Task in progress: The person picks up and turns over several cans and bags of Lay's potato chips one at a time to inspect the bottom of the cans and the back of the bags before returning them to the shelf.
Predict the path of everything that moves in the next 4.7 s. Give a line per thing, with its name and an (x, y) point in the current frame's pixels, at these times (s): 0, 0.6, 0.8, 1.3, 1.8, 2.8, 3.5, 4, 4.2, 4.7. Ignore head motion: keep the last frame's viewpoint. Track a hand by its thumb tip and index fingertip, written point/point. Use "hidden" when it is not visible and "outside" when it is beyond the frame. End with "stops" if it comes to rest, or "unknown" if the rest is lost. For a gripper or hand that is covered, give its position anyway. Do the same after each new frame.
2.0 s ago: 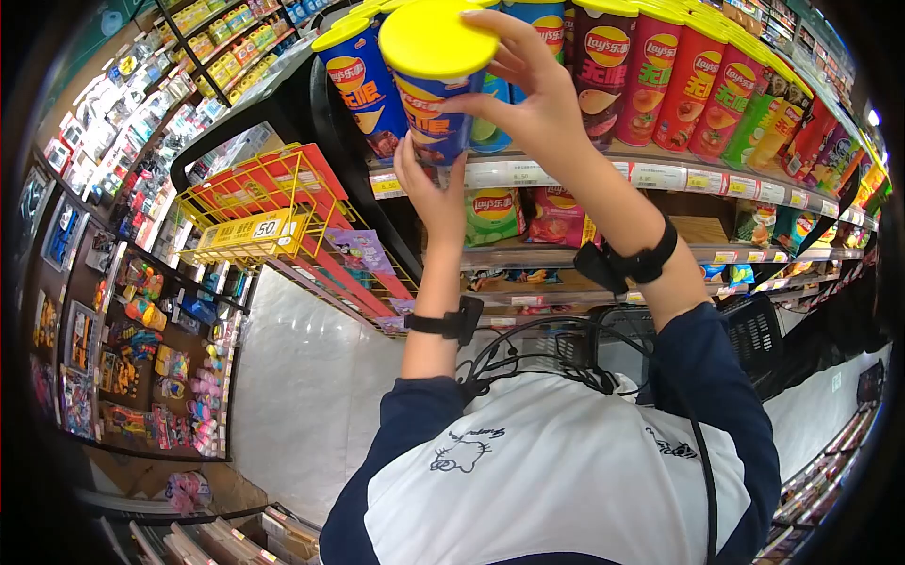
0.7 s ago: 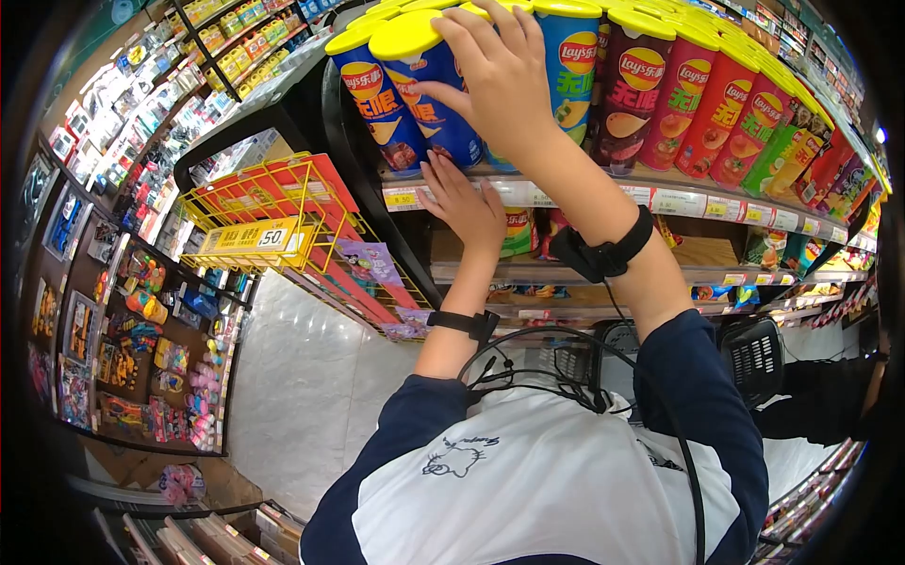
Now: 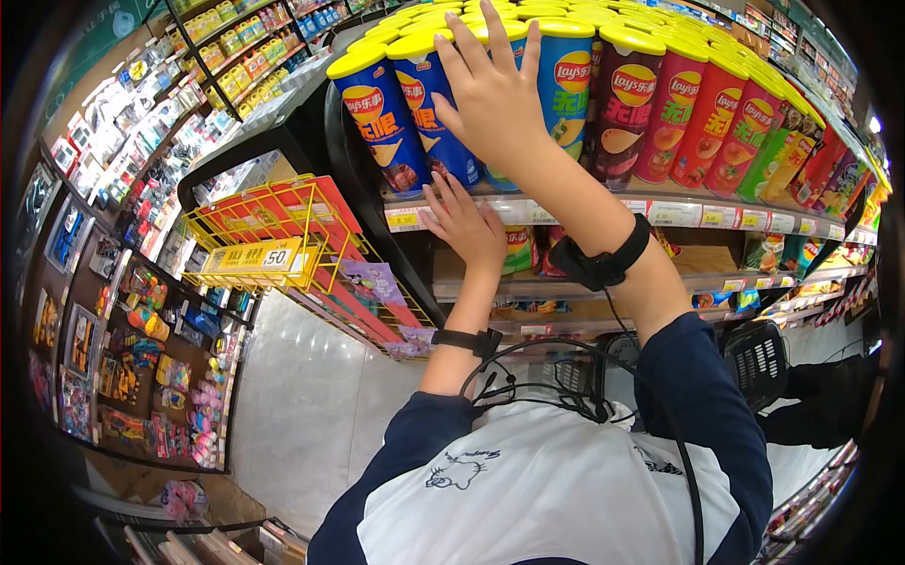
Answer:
blue Lay's can with yellow lid: (433, 110) (482, 119) stops
blue Lay's can with yellow lid: (379, 119) (380, 105) (371, 113) (351, 150) (579, 139) (653, 206) (606, 274) (642, 286) (644, 285) (650, 283)
left hand: (482, 204)/(449, 176) (497, 199)/(464, 178) (499, 197)/(461, 176) (501, 200)/(465, 174) (535, 226)/(479, 172) (672, 285)/(600, 136) (638, 281)/(596, 162) (669, 267)/(649, 186) (675, 274)/(658, 193) (699, 297)/(689, 197)
right hand: (445, 96)/(446, 44) (354, 113)/(338, 71) (346, 118)/(332, 83) (335, 182)/(321, 133) (732, 97)/(713, 67) (716, 208)/(696, 182) (591, 264)/(603, 176) (578, 249)/(593, 184) (583, 239)/(594, 186) (587, 227)/(575, 207)

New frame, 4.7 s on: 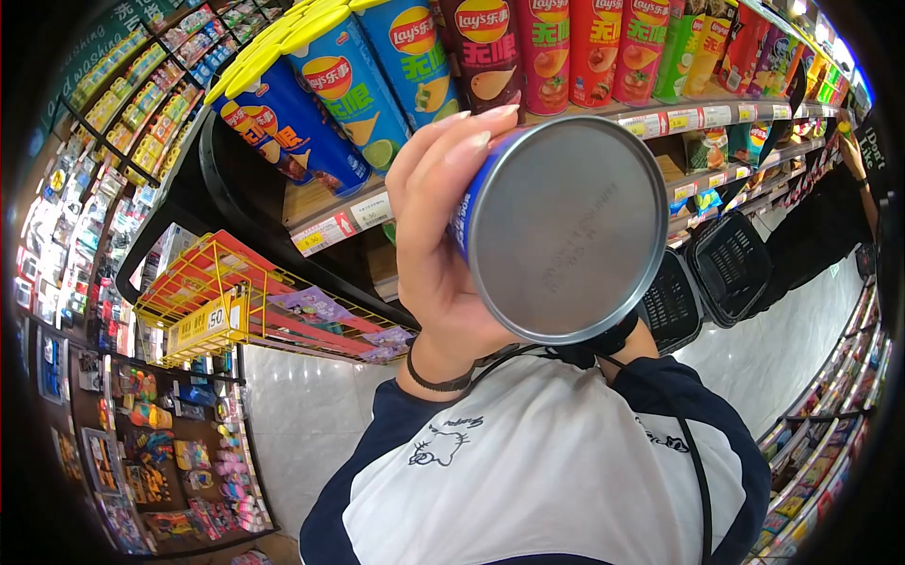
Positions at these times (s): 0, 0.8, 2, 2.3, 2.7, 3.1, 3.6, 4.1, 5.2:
blue Lay's can with yellow lid: (560, 229) (550, 227) (545, 225) (565, 235) (575, 242) (566, 248) (408, 211) (455, 178) (216, 215)
left hand: (595, 244)/(493, 127) (601, 269)/(476, 133) (587, 282)/(496, 149) (587, 283)/(506, 158) (615, 298)/(540, 152) (615, 315)/(490, 176) (412, 313)/(235, 211) (308, 219)/(340, 190) (262, 211)/(218, 225)
right hand: (482, 187)/(466, 170) (475, 209)/(467, 185) (465, 224)/(460, 198) (466, 230)/(462, 198) (470, 237)/(467, 197) (470, 246)/(468, 196) (509, 200)/(516, 149) (533, 228)/(606, 96) (417, 218)/(390, 186)

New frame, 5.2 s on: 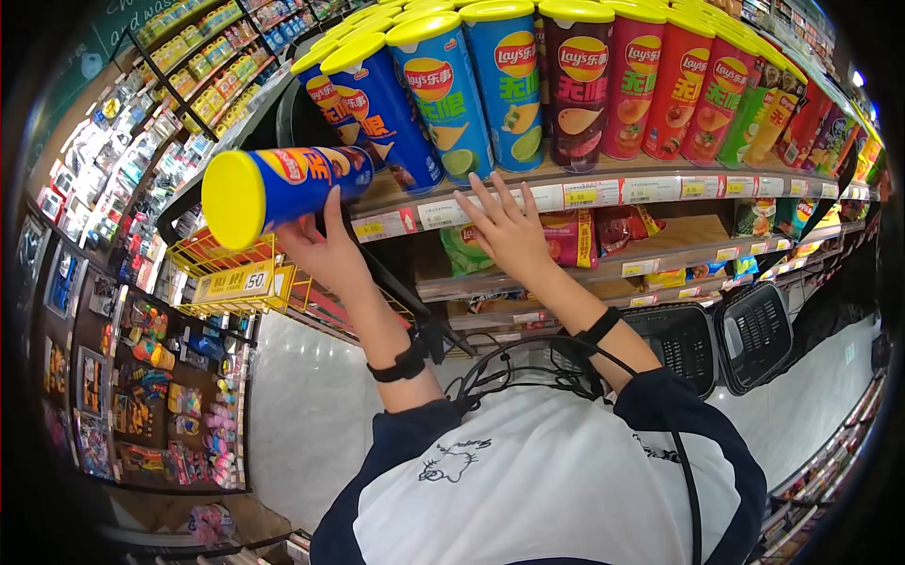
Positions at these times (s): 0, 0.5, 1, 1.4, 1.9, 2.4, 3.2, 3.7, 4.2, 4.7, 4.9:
blue Lay's can with yellow lid: (290, 184) (318, 138) (325, 130) (329, 129) (337, 145) stops
pink Lay's chip bag: (568, 239) (568, 239) (568, 239) (568, 239) (568, 239) (566, 238) (604, 243) (689, 296) (815, 287) hidden hidden
left hand: (337, 191)/(288, 193) (352, 155)/(304, 148) (354, 152)/(306, 148) (380, 183)/(334, 175) (477, 231)/(451, 203) (490, 234)/(463, 197) (498, 235)/(461, 196) (551, 243)/(524, 193) (684, 311)/(678, 279) (756, 386)/(779, 337) (796, 410)/(826, 364)
right hand: (480, 231)/(463, 195) (483, 229)/(464, 195) (483, 230)/(464, 195) (483, 231)/(463, 194) (575, 259)/(576, 242) (576, 259)/(593, 245) (638, 256)/(638, 257) (715, 330)/(718, 324) (781, 323)/(781, 312) (810, 336)/(796, 327) (810, 359)/(798, 350)

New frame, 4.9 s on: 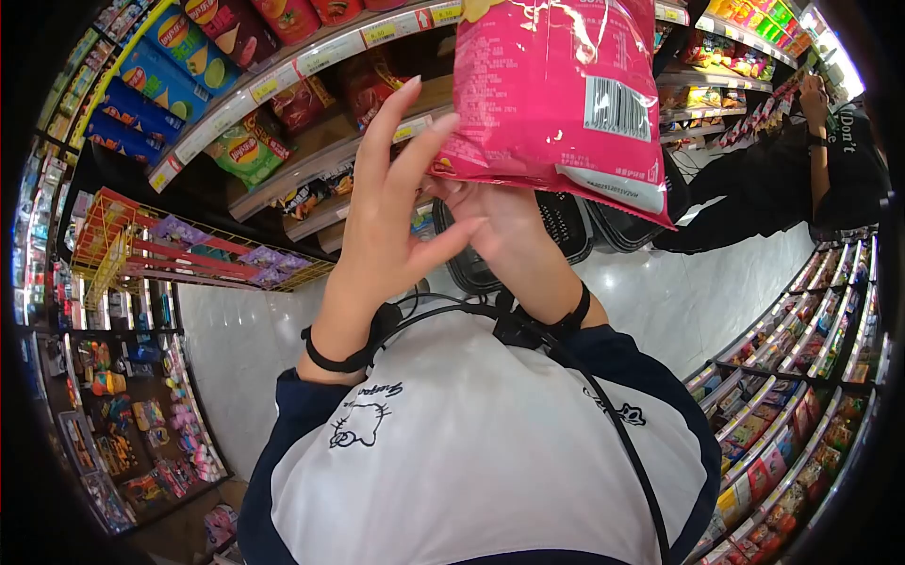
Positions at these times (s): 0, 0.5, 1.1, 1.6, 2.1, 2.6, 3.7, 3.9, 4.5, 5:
pink Lay's chip bag: (559, 99) (557, 181) (492, 223) (456, 205) (426, 211) (492, 192) (476, 212) (450, 103) (388, 134) (312, 124)
left hand: (479, 212)/(452, 115) (463, 190)/(463, 127) (484, 233)/(464, 144) (469, 232)/(445, 146) (477, 239)/(441, 149) unknown
right hand: (490, 134)/(450, 126) (419, 200)/(397, 156) (432, 204)/(406, 159) (414, 205)/(393, 165) (412, 202)/(388, 167) (417, 211)/(391, 182) (451, 164)/(424, 149) (471, 116)/(452, 104) (476, 125)/(473, 130) (381, 113)/(382, 121)

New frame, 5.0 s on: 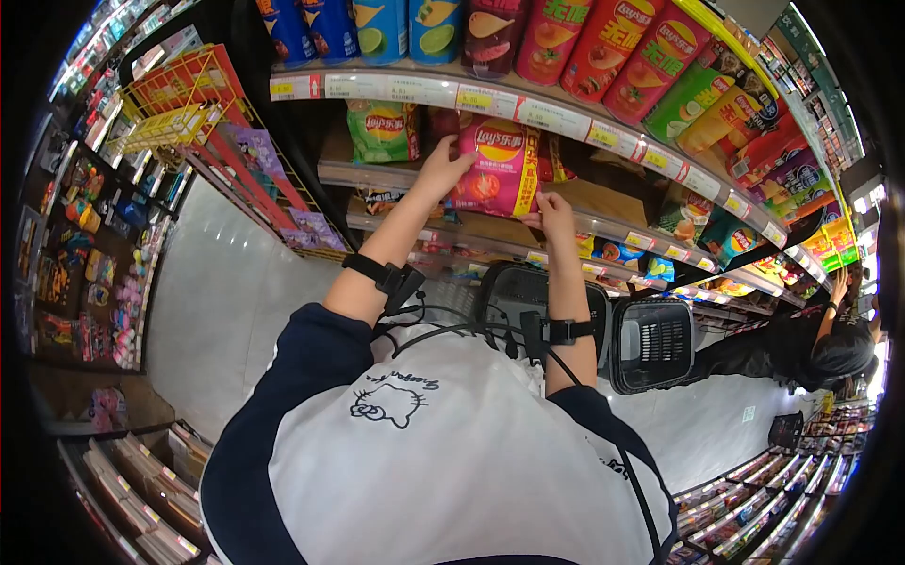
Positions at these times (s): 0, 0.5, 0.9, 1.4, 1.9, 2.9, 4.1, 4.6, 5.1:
pink Lay's chip bag: (496, 171) (469, 144) (464, 143) stops
green Lay's chip bag: (383, 131) (383, 131) (386, 133) (390, 135) (386, 137) (670, 173) (730, 332) (747, 319) (716, 305)
left hand: (475, 153)/(460, 140) (363, 133)/(357, 125) (372, 103)/(347, 91) (358, 108)/(350, 95) (353, 157)/(354, 133) (542, 295)/(599, 82) (674, 384)/(750, 371) (701, 367)/(802, 387) (665, 349)/(778, 378)
right hand: (538, 192)/(533, 198) (504, 166)/(504, 163) (508, 171)/(507, 170) (498, 166)/(512, 152) (402, 147)/(412, 131) (639, 161)/(629, 139) (743, 462)/(769, 443) (749, 428)/(765, 434) (719, 392)/(748, 410)

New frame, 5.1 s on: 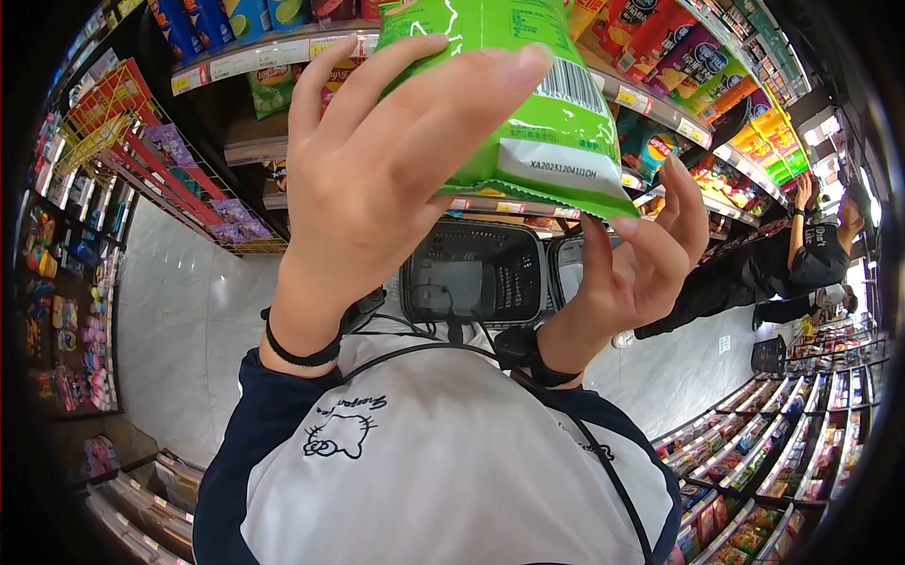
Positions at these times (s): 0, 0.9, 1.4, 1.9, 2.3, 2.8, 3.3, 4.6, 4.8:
green Lay's chip bag: (516, 106) (476, 90) (455, 84) (475, 67) (492, 100) (337, 103) (276, 104) stops
red Lay's chip bag: (370, 83) (370, 83) (370, 83) (370, 83) (370, 83) (370, 83) (370, 83) (416, 94) (447, 105)
left hand: (440, 154)/(505, 45) (423, 151)/(440, 47) (401, 133)/(402, 30) (405, 108)/(418, 31) (405, 132)/(403, 42) (267, 130)/(276, 81) (243, 146)/(240, 121) (245, 117)/(251, 109) (265, 128)/(272, 115)
right hand: (567, 209)/(618, 215) (567, 190)/(581, 201) (570, 198)/(565, 207) (568, 195)/(562, 206) (499, 104)/(499, 83) (372, 89)/(376, 76) (277, 118)/(293, 93) (453, 103)/(453, 107) (487, 117)/(488, 119)

